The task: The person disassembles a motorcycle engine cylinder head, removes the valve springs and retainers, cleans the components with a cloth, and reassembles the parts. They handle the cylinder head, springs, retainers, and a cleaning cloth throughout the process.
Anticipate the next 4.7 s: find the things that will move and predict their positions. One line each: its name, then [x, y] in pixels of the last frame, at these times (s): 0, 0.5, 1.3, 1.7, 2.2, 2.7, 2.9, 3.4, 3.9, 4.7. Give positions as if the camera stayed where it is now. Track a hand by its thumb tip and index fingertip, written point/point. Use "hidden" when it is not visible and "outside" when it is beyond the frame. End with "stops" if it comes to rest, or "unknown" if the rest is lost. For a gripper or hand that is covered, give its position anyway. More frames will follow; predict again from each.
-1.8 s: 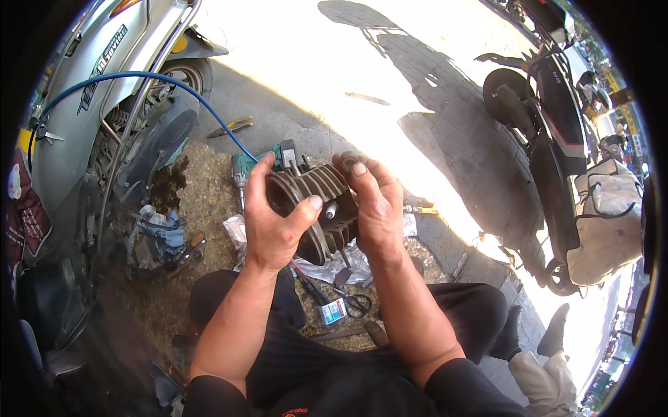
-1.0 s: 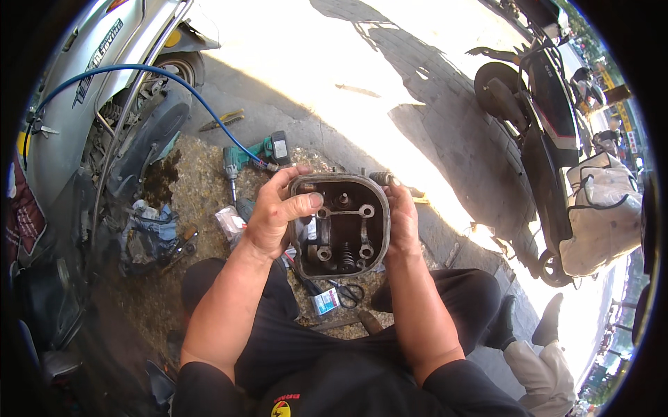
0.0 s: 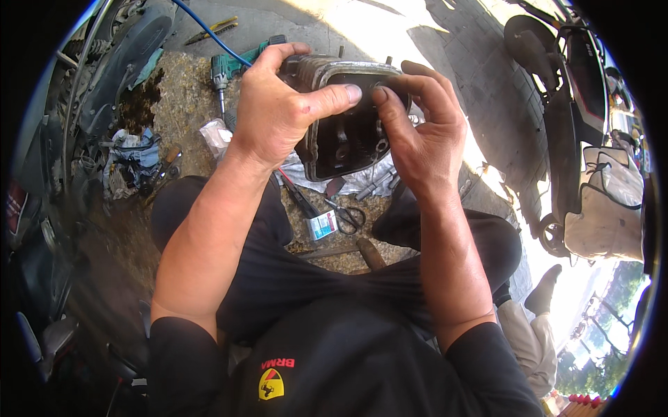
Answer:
finned metal cylinder head: [342, 117] [267, 80] [224, 97] [230, 105] [226, 107] [217, 108] [222, 99] [216, 102] [221, 97] [248, 93]
dark coiled valve spring: [378, 94] [269, 40] [182, 68] [184, 82] [184, 85] [171, 82] [177, 70] [171, 68] [180, 63] [213, 43]
stained white cloth: [350, 181] [350, 181] [346, 131] [343, 135] [344, 134] [337, 135] [335, 134] [342, 142] [344, 142] [344, 147]
left hand: [353, 91]/[312, 53] [213, 64]/[218, 37] [118, 109]/[154, 73] [135, 98]/[180, 69] [135, 107]/[166, 73] [119, 108]/[145, 79] [123, 103]/[160, 75] [120, 98]/[147, 74] [126, 98]/[152, 73] [166, 68]/[197, 50]
right hand: [376, 91]/[391, 80] [341, 157]/[341, 157] [351, 140]/[347, 135] [354, 156]/[353, 157] [355, 148]/[355, 143] [343, 110]/[340, 108] [342, 101]/[336, 99] [327, 187]/[315, 164] [333, 185]/[331, 170] [368, 164]/[371, 154]

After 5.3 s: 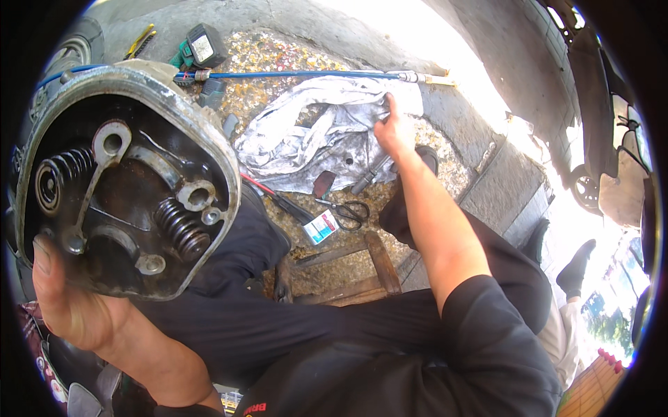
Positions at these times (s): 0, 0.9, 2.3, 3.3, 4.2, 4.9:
finned metal cylinder head: [127, 182] [114, 245] [325, 190] [143, 203] [166, 198] [162, 199]
dark coiled valve spring: [62, 176] [144, 145] hidden hidden hidden hidden
left hand: [41, 265]/[46, 212] [97, 204]/[87, 147] [332, 174]/[299, 145] [136, 192]/[121, 199] [166, 183]/[135, 183] [211, 133]/[208, 113]
right hand: [379, 123]/[382, 107] [322, 57]/[317, 55] [614, 213]/[621, 191] [549, 132]/[543, 123] [555, 143]/[549, 129] [580, 173]/[585, 142]

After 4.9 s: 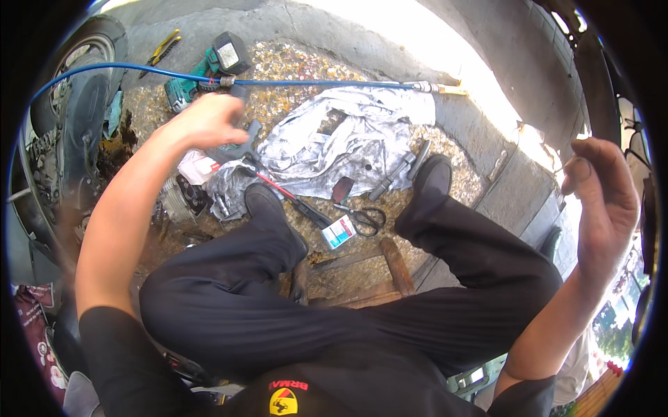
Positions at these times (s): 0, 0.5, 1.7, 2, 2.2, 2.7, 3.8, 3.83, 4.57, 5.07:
stained white cloth: [342, 141] [353, 139] [366, 151] [400, 257] stops
small round spring retainer: hidden [286, 169] hidden hidden hidden [406, 128] [535, 181] [537, 182] [538, 183] [428, 125]
left hand: [236, 136]/[233, 117] [291, 124]/[286, 122] [289, 176]/[287, 166] [292, 177]/[292, 171] [318, 157]/[315, 155] [446, 164]/[465, 152] [316, 201]/[312, 197] [316, 201]/[312, 197] [318, 200]/[314, 196] [417, 99]/[419, 100]
right hand: [579, 165]/[581, 136] [592, 174]/[589, 153] [584, 174]/[589, 144] [581, 177]/[583, 147] [569, 156]/[570, 127] [475, 158]/[468, 153] [537, 178]/[544, 165] [538, 177]/[545, 163] [547, 176]/[559, 166] [471, 147]/[470, 141]

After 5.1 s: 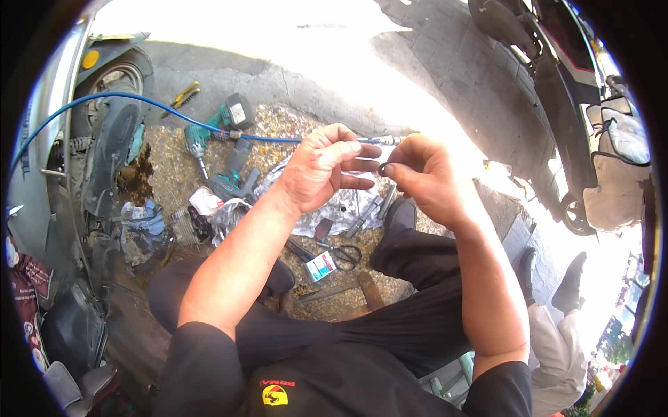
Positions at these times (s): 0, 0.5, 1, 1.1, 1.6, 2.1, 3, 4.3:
small round spring retainer: [385, 169] [346, 183] [360, 191] [358, 193] [334, 185] [331, 181] [334, 181] [370, 171]
left hand: [353, 145]/[355, 146] [336, 174]/[335, 176] [352, 185]/[357, 183] [351, 188]/[358, 185] [328, 189]/[332, 173] [329, 193]/[322, 174] [332, 194]/[320, 177] [287, 177]/[275, 146]
right hand: [389, 170]/[393, 167] [348, 185]/[348, 178] [359, 189]/[356, 185] [363, 188]/[361, 185] [364, 181]/[355, 176] [353, 178]/[351, 175] [343, 188]/[343, 184] [369, 175]/[374, 175]

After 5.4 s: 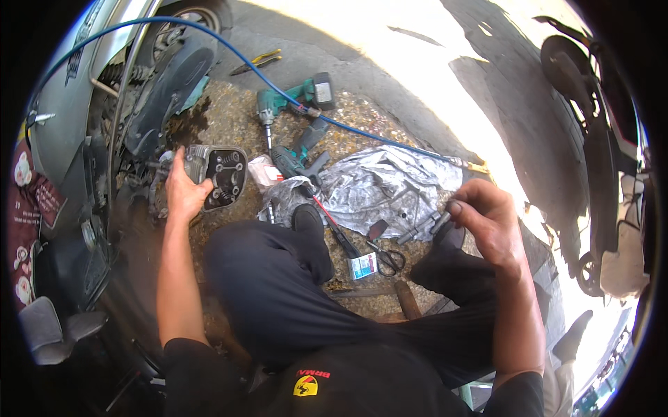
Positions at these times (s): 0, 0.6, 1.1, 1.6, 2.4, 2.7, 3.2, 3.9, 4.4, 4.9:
finned metal cylinder head: [216, 176] [406, 211] [402, 223] [402, 219] [397, 213] [397, 212] [398, 215] [402, 217] [395, 217] [404, 220]
small round spring retainer: [452, 206] [437, 182] [417, 200] [417, 200] hidden hidden hidden hidden hidden hidden
cylindrical metal valve tool: hidden hidden [443, 216] [443, 216] [443, 216] [443, 216] [443, 216] [445, 212] [446, 209] [407, 228]
left hand: [207, 181]/[183, 147] [387, 200]/[410, 171] [390, 215]/[410, 193] [391, 213]/[409, 193] [389, 209]/[404, 187] [388, 208]/[400, 186] [392, 207]/[402, 184] [399, 234]/[396, 191] [385, 190]/[356, 188] [386, 199]/[374, 222]
right hand: [450, 205]/[452, 204] [433, 183]/[430, 183] [416, 203]/[412, 204] [416, 203]/[411, 202] [405, 231]/[409, 227] [404, 229]/[408, 225] [401, 228]/[413, 228] [441, 217]/[449, 217] [445, 213]/[449, 212] [415, 243]/[420, 236]

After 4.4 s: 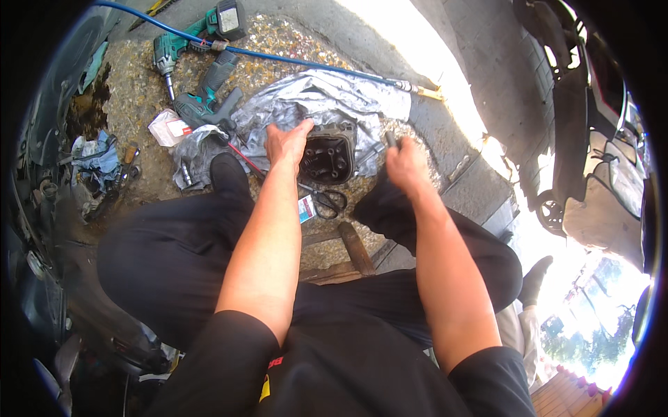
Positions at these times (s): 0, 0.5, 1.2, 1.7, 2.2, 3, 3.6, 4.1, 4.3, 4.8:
finned metal cylinder head: [329, 154] [344, 156] [345, 157] [342, 160] [339, 157] [349, 155] [195, 89] [94, 117] [97, 124] [101, 100]
dark coiled valve spring: hidden hidden hidden hidden hidden hidden [190, 108] [68, 146] [55, 145] [73, 128]
stained white cloth: [318, 104] [318, 104] [318, 104] [318, 104] [318, 104] [318, 104] [318, 104] [300, 121] [296, 116] [296, 116]
small round spring retainer: hidden hidden hidden hidden hidden hidden [190, 108] [61, 154] [45, 153] [66, 134]
cylindrical metal valve tool: [392, 142] [345, 169] [345, 168] [344, 165] [361, 184] hidden hidden hidden hidden hidden
left hand: [314, 124]/[280, 124] [318, 132]/[307, 159] [320, 137]/[313, 156] [317, 136]/[311, 155] [311, 134]/[305, 154] [345, 121]/[320, 122] [142, 91]/[150, 51] unknown
right hand: [392, 147]/[396, 145] [356, 186]/[361, 177] [351, 187]/[355, 179] [347, 189]/[352, 180] [367, 196]/[374, 190] [352, 151]/[364, 140] [275, 46]/[255, 43] [329, 135]/[335, 120] [331, 174]/[333, 170] [295, 123]/[304, 119]

